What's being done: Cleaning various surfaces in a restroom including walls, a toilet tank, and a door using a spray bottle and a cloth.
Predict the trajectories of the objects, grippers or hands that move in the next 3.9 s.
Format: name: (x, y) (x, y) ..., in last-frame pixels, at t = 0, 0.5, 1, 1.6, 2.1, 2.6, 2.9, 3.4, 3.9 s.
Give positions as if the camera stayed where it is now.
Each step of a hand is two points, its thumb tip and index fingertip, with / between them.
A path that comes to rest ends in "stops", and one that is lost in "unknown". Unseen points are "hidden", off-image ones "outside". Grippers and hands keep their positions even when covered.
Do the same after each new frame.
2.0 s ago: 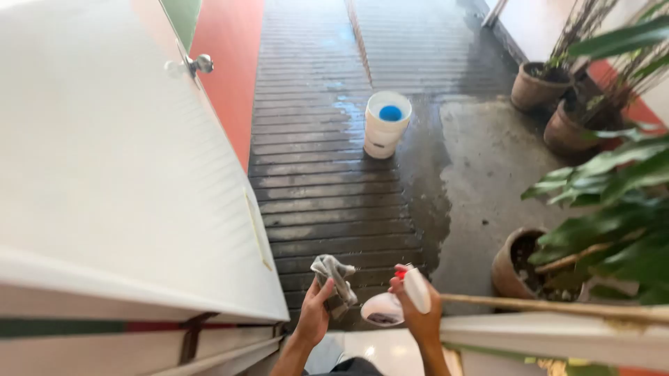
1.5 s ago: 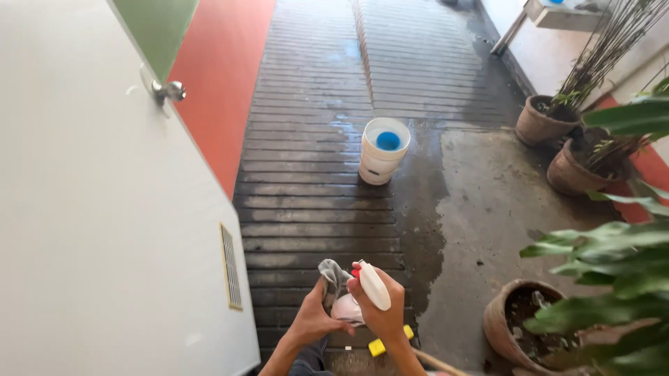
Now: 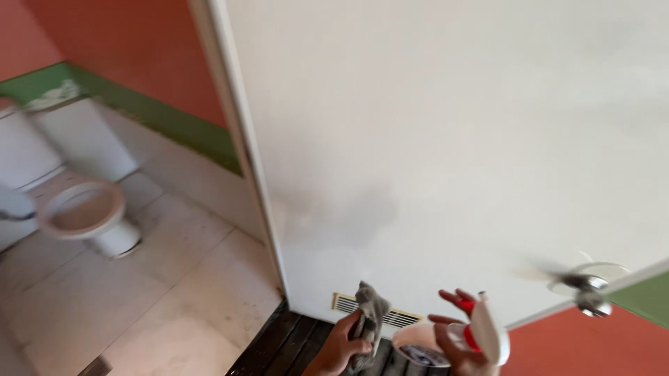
gray striped cloth: (368, 322) (337, 313) (382, 313) (402, 307) (349, 302) (290, 327) (270, 342) (218, 365) (124, 355)
spray bottle with red trigger: hidden (432, 294) (484, 280) (499, 236) (408, 272) (358, 287) (354, 269) (307, 265) (180, 258)
left hand: (366, 350)/(372, 315) (336, 320)/(338, 293) (384, 310)/(381, 297) (396, 300)/(389, 283) (341, 297)/(345, 284) (271, 332)/(278, 314) (255, 345)/(256, 327) (202, 366)/(216, 353) (128, 373)/(131, 359)

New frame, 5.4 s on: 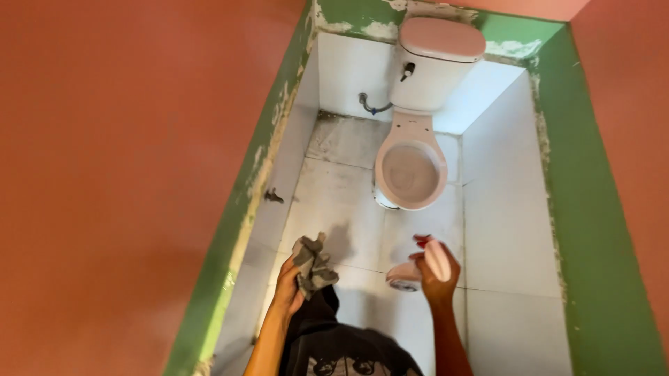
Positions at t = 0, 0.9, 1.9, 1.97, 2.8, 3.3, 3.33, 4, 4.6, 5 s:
gray striped cloth: (314, 265) (342, 59) (405, 8) (409, 7) (400, 9) (404, 10) (401, 11) (417, 14) (448, 13) (406, 7)
spray bottle with red trigger: (420, 268) (397, 75) (402, 31) (403, 34) (403, 20) (408, 23) (407, 26) (406, 15) stops
left hand: (303, 262)/(312, 246) (341, 59)/(345, 52) (403, 12)/(411, 7) (403, 18)/(415, 5) (398, 19)/(402, 14) (400, 16)/(404, 17) (396, 17)/(401, 17) (409, 26)/(420, 23) (444, 25)/(457, 16) (396, 20)/(412, 13)
right hand: (419, 260)/(422, 239) (397, 66)/(405, 52) (404, 26)/(411, 23) (406, 28)/(410, 28) (405, 17)/(412, 15) (411, 20)/(416, 19) (410, 22)/(415, 23) (408, 13)/(415, 10) stops

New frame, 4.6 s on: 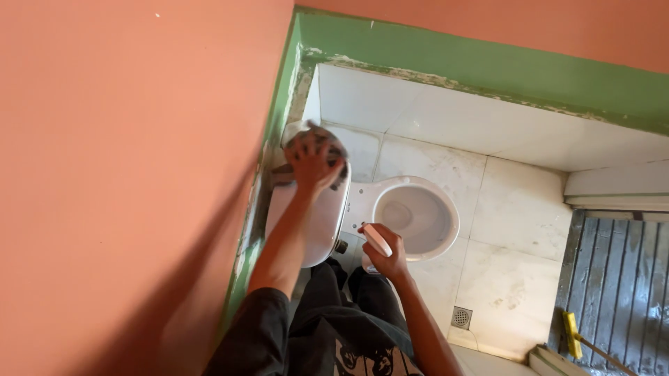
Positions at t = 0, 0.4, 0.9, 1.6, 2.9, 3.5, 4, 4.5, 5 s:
gray striped cloth: (316, 153) (312, 228) (314, 155) (326, 180) (290, 212) (310, 177) (320, 160) (314, 207) (331, 190)
left hand: (343, 163)/(326, 140) (337, 248)/(332, 221) (329, 150)/(317, 127) (347, 191)/(343, 168) (295, 211)/(290, 199) (333, 191)/(336, 171) (334, 195)/(338, 176) (308, 204)/(315, 184) (298, 219)/(308, 196)

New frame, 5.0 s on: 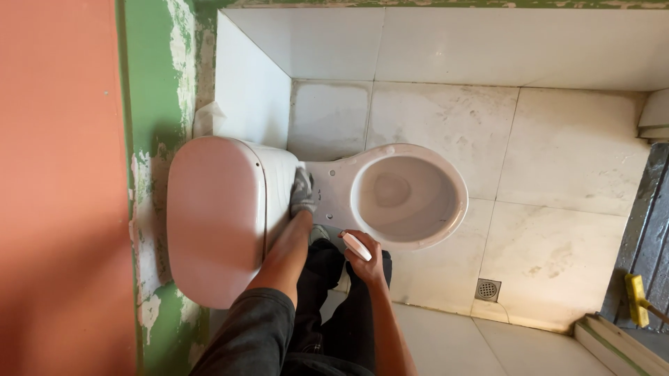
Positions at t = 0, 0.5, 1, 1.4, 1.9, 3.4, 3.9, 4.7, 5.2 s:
gray striped cloth: (302, 191) (286, 173) (242, 198) (227, 246) (208, 223) outside (426, 375) outside outside
spray bottle with red trigger: (355, 249) (350, 250) (344, 246) (340, 255) (349, 286) outside outside outside outside
left hand: (270, 230)/(276, 204) (291, 238)/(298, 209) (286, 219)/(283, 187) (245, 240)/(224, 218) (255, 218)/(247, 195) outside/(244, 350) (419, 337)/(422, 326) outside outside
right hand: (348, 251)/(343, 233) (344, 255)/(338, 236) (338, 251)/(329, 231) (335, 257)/(326, 234) (341, 278)/(339, 253) outside outside outside outside

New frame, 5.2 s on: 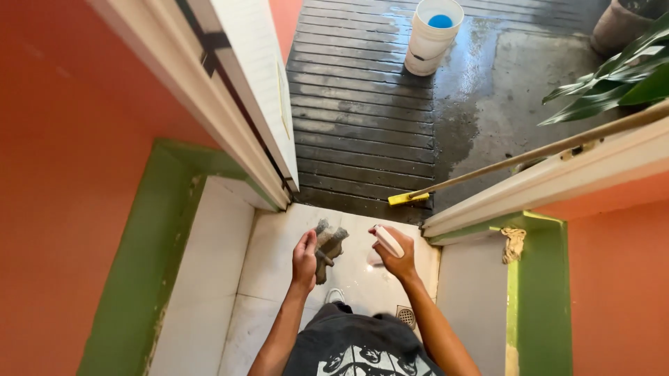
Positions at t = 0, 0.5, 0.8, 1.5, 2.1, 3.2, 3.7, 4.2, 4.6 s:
gray striped cloth: (328, 247) (375, 106) (385, 56) outside outside outside outside outside outside
spray bottle with red trigger: (383, 248) (418, 98) (430, 52) outside outside outside outside outside outside
left hand: (311, 233)/(323, 227) (362, 100)/(369, 99) (373, 56)/(377, 55) outside outside outside outside outside outside
right hand: (376, 244)/(375, 229) (413, 96)/(412, 84) (426, 51)/(424, 37) outside outside outside outside outside outside

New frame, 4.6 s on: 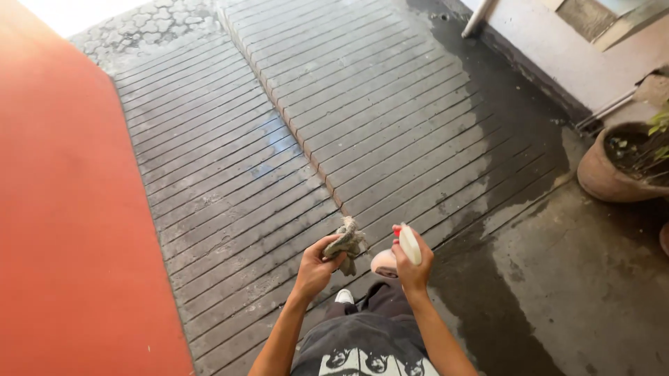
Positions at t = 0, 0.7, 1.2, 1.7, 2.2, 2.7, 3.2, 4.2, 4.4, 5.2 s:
gray striped cloth: (346, 245) (376, 100) outside outside outside outside outside outside outside outside
spray bottle with red trigger: (397, 256) (408, 27) outside outside outside outside outside outside stops
left hand: (344, 254)/(344, 237) (376, 104)/(375, 93) outside outside outside outside outside outside outside outside
right hand: (396, 245)/(398, 228) (396, 112)/(397, 99) outside outside outside outside outside outside outside outside

